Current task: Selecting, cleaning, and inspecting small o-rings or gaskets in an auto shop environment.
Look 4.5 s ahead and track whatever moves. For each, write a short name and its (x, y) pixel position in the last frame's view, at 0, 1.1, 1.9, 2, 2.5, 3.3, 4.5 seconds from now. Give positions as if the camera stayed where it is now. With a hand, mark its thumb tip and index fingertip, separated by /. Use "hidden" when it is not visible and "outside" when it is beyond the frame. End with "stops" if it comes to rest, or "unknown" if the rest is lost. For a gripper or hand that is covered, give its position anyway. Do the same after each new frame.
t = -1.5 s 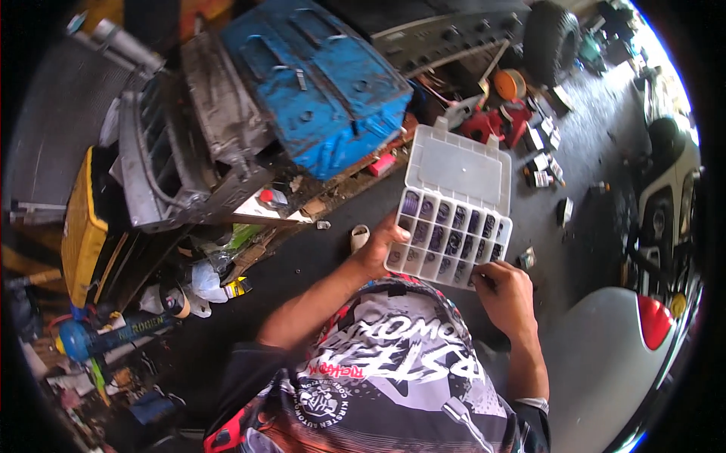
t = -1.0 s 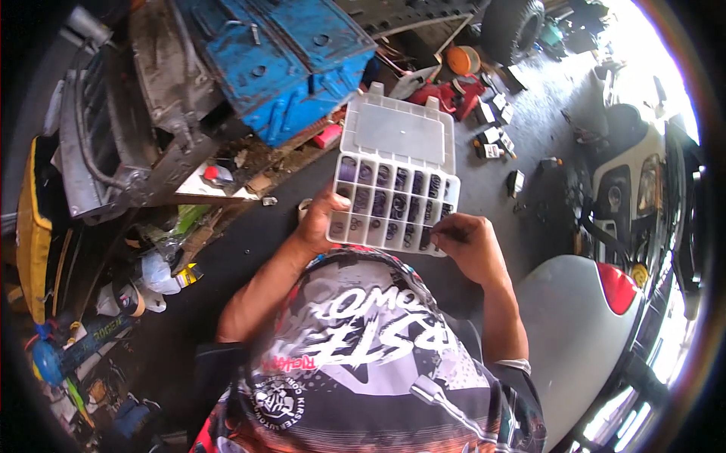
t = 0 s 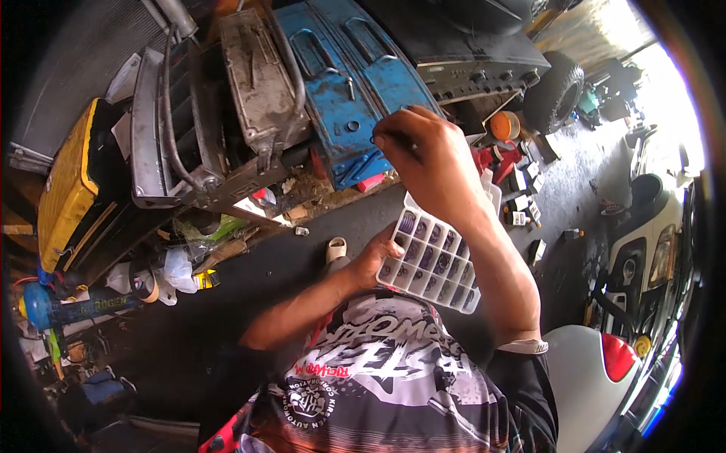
clear plastic o-ring organizer box: (437, 249) (436, 255) (434, 257) (431, 256) (426, 256) (427, 255) (429, 264)
small black o-ring: (373, 139) (334, 118) stops
left hand: (399, 253)/(424, 228) (384, 243)/(406, 237) (384, 245)/(409, 233) (383, 246)/(407, 232) (381, 257)/(403, 235) (379, 253)/(404, 234) (384, 262)/(409, 244)
right hand: (387, 143)/(387, 136) (512, 284)/(512, 276) (486, 296)/(485, 289) (482, 296)/(483, 288) (441, 305)/(459, 280) (446, 316)/(461, 288) (456, 297)/(453, 284)

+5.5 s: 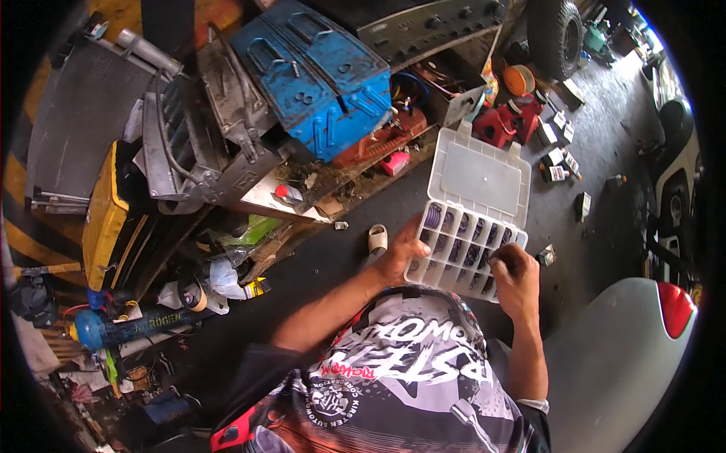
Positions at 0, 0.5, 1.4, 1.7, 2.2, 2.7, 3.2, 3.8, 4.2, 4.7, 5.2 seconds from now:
clear plastic o-ring organizer box: (470, 236) (457, 227) (460, 232) (463, 235) (460, 232) stops
left hand: (426, 252)/(443, 212) (408, 241)/(433, 210) (410, 242)/(433, 214) (412, 244)/(435, 214) (406, 238)/(431, 214) (403, 235)/(432, 213) (405, 238)/(433, 215) (404, 240)/(429, 222) (411, 242)/(435, 218) (404, 236)/(429, 216) (406, 234)/(431, 214)
right hand: (495, 263)/(496, 261) (504, 249)/(499, 251) (486, 258)/(488, 253) (487, 258)/(487, 252) (518, 286)/(516, 276) (521, 296)/(519, 288) (506, 297)/(505, 289) (505, 288)/(508, 288) (500, 283)/(503, 281) (506, 280)/(502, 277) (512, 278)/(509, 280)

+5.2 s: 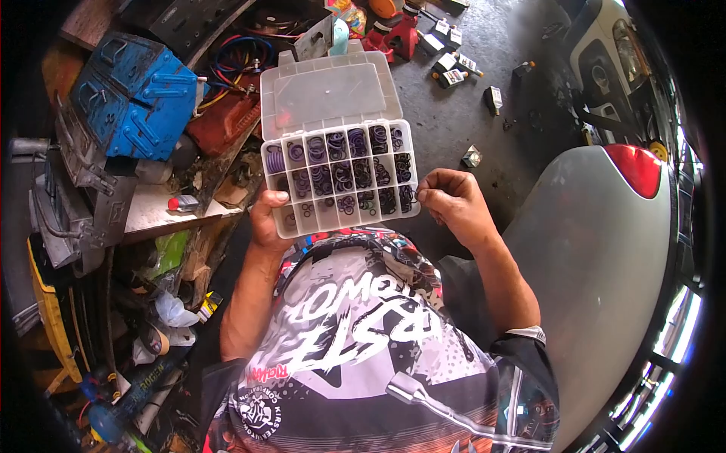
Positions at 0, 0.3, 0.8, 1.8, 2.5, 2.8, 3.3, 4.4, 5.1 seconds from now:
clear plastic o-ring organizer box: (338, 164) (336, 163) (348, 192) (358, 177) (306, 175) (308, 176) (297, 179) (76, 370) (55, 367)
small dark rubber o-rings: (419, 193) (441, 169) hidden hidden hidden hidden hidden hidden hidden
left hand: (278, 197)/(300, 162) (273, 203)/(297, 162) (282, 221)/(306, 182) (275, 194)/(313, 168) (282, 212)/(258, 179) (285, 218)/(264, 184) (303, 239)/(234, 212) (94, 399)/(88, 391) (65, 395)/(64, 387)
right hand: (420, 194)/(419, 199) (451, 165)/(446, 170) (453, 89)/(438, 87) (428, 132)/(422, 138) (363, 128)/(363, 132) (365, 129)/(366, 129) (349, 136)/(354, 126) (105, 267)/(105, 256) (157, 259)/(165, 258)

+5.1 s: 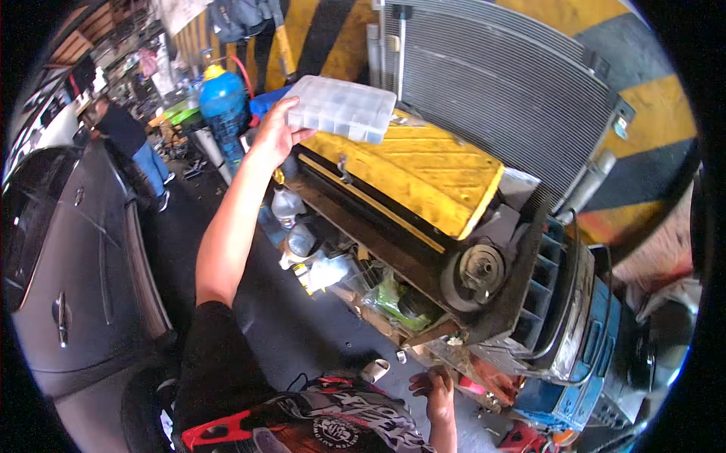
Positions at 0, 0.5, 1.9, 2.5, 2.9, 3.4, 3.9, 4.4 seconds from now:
clear plastic o-ring organizer box: (340, 109) (409, 146) (408, 137) stops
thin dark o-ring: hidden hidden hidden hidden (581, 413) (576, 410) (544, 434) (539, 428)
left hand: (296, 98)/(303, 96) (401, 147)/(397, 105) (335, 136)/(366, 115) (501, 412)/(513, 406) (536, 432)/(534, 431) (530, 423)/(532, 425) (538, 423)/(538, 426) (529, 424)/(533, 423)
right hand: (436, 371)/(431, 372) (436, 372)/(429, 374) (440, 372)/(431, 371) (515, 432)/(507, 433) (553, 441)/(554, 436) (575, 414)/(580, 405) (539, 439)/(541, 438) (535, 431)/(536, 429)

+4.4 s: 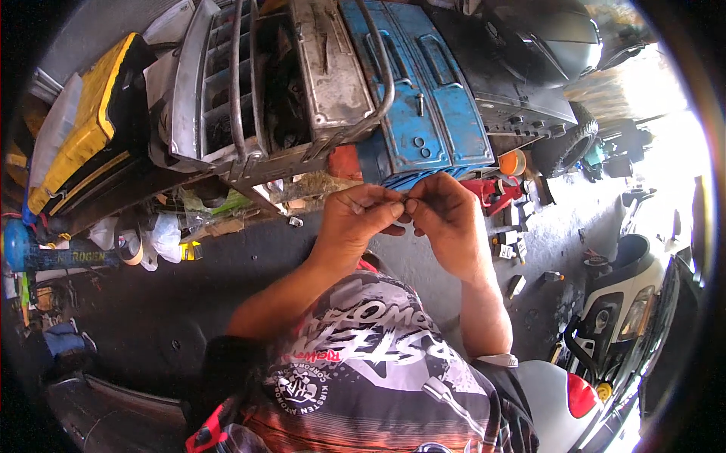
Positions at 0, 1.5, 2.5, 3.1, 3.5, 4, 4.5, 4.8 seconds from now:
small black o-ring: (425, 152) (427, 170) hidden hidden hidden hidden hidden hidden
small black o-ring: (419, 142) (421, 167) hidden hidden hidden hidden hidden hidden
small dark rubber o-rings: hidden hidden (417, 225) (472, 258) (518, 279) (521, 285) (508, 278) (510, 278)
left hand: (393, 204)/(402, 198) (386, 201)/(394, 203) (409, 229)/(411, 227) (466, 252)/(468, 252) (514, 274)/(512, 275) (521, 282)/(517, 281) (508, 280)/(503, 276) (502, 273)/(504, 272)
right hand: (411, 206)/(411, 203) (441, 179)/(439, 170) (416, 229)/(419, 229) (475, 263)/(478, 260) (524, 287)/(523, 283) (525, 291)/(525, 285) (510, 287)/(509, 278) (518, 282)/(516, 273)

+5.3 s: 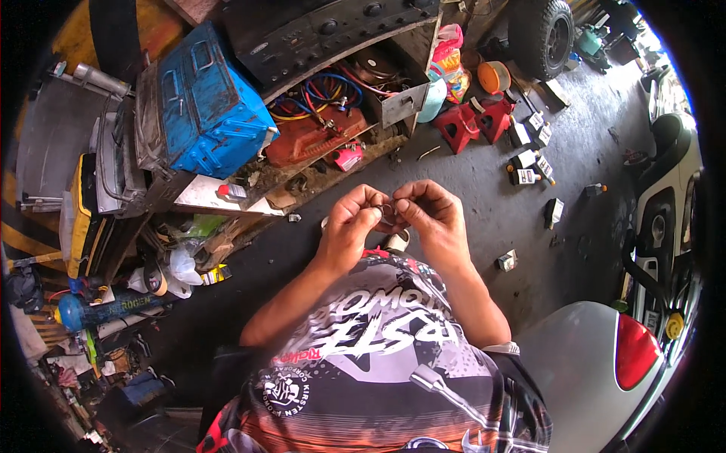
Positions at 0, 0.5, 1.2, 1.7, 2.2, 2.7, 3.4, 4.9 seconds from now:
small dark rubber o-rings: (388, 211) (385, 212) (415, 212) hidden hidden hidden hidden hidden
left hand: (376, 209)/(383, 208) (378, 206)/(387, 202) (382, 196)/(398, 183) (344, 226)/(357, 205) (253, 299)/(258, 283) (238, 307)/(243, 296) (272, 272)/(274, 259) (171, 397)/(171, 396)
right hand: (400, 201)/(399, 198) (394, 217)/(392, 211) (417, 214)/(416, 208) (369, 246)/(363, 239) (272, 314)/(267, 309) (254, 329)/(246, 322) (258, 304)/(256, 297) (174, 316)/(176, 318)

